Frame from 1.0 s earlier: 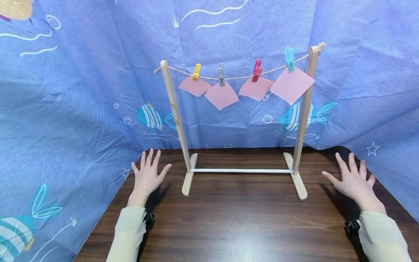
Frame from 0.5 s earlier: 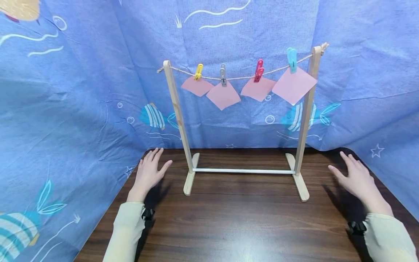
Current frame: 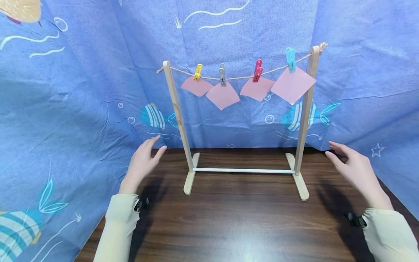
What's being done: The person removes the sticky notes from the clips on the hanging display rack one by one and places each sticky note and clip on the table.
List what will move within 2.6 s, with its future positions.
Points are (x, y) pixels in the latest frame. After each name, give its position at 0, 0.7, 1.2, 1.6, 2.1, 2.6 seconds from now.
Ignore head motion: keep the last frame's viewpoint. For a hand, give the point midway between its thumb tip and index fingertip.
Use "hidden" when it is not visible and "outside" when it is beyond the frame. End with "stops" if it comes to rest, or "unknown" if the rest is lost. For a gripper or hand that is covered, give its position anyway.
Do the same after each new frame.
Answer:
left hand: (162, 141) (164, 106) (173, 78) (195, 66) (204, 66) (201, 64)
right hand: (330, 147) (265, 137) (226, 116) (209, 107) (206, 95) (204, 96)

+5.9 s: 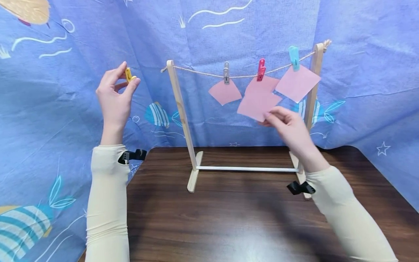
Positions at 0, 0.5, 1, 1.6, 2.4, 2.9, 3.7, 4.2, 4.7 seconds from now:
yellow clip: (129, 75) (137, 96) (152, 118) (168, 139) (178, 156) (183, 160) stops
pink sticky note: (258, 104) (342, 88) (342, 118) (330, 140) (323, 156) (318, 160) (315, 161) (314, 160) (312, 163)
left hand: (131, 69) (137, 91) (151, 115) (167, 138) (177, 155) (182, 159) (185, 161) (185, 160) (181, 162)
right hand: (263, 114) (340, 102) (348, 130) (339, 150) (326, 168) (319, 168) (321, 170) (320, 171) (324, 174)

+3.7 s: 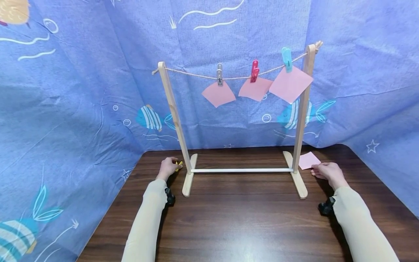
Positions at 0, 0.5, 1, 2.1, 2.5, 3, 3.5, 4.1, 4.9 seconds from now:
left hand: (179, 164) (179, 163) (175, 165) (160, 148) (155, 133) (169, 106) (192, 84) (217, 65) (223, 70)
right hand: (314, 169) (314, 170) (317, 173) (321, 155) (323, 136) (294, 116) (265, 109) (245, 105) (233, 101)

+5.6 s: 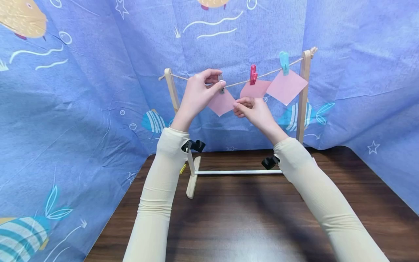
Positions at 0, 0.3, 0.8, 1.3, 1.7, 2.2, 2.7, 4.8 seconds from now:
gray clip: (221, 84) (221, 84) (221, 78) (216, 76) (196, 74) (158, 87) (134, 107) (165, 164)
pink sticky note: (221, 103) (222, 103) (226, 103) (231, 106) (243, 110) (270, 112) (314, 113) (327, 175)
left hand: (224, 76) (223, 75) (222, 71) (215, 69) (192, 68) (152, 81) (127, 102) (162, 164)
right hand: (233, 103) (234, 103) (238, 106) (244, 109) (256, 113) (284, 117) (328, 121) (337, 168)

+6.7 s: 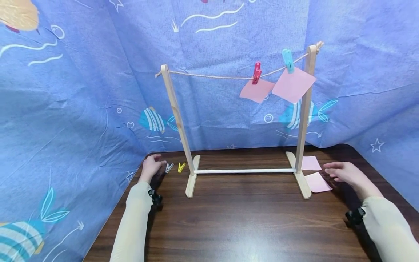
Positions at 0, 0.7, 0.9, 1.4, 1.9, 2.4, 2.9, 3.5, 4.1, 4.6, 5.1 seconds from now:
left hand: (161, 159) (137, 124) (142, 117) (166, 102) (193, 88) (219, 74) (248, 68) (262, 66) (263, 67) (261, 66) (258, 59)
right hand: (330, 168) (344, 133) (336, 129) (304, 119) (281, 111) (268, 101) (262, 98) (261, 101) (261, 102) (262, 104) (264, 106)

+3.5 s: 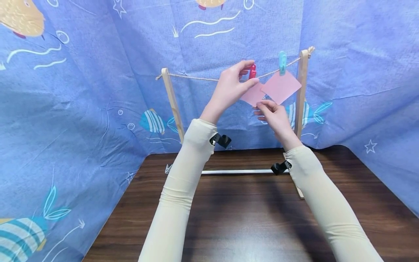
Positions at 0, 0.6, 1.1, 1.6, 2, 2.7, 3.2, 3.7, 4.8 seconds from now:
red clip: (253, 73) (252, 73) (251, 76) (248, 71) (232, 67) (149, 63) (125, 85) (132, 112) (148, 147)
pink sticky note: (253, 94) (253, 95) (252, 95) (254, 98) (256, 105) (273, 117) (302, 124) (334, 127) (342, 145)
left hand: (258, 70) (258, 71) (256, 70) (253, 63) (235, 60) (147, 57) (122, 79) (131, 104) (147, 146)
right hand: (257, 102) (258, 104) (259, 105) (261, 108) (263, 113) (282, 125) (310, 130) (342, 136) (351, 156)

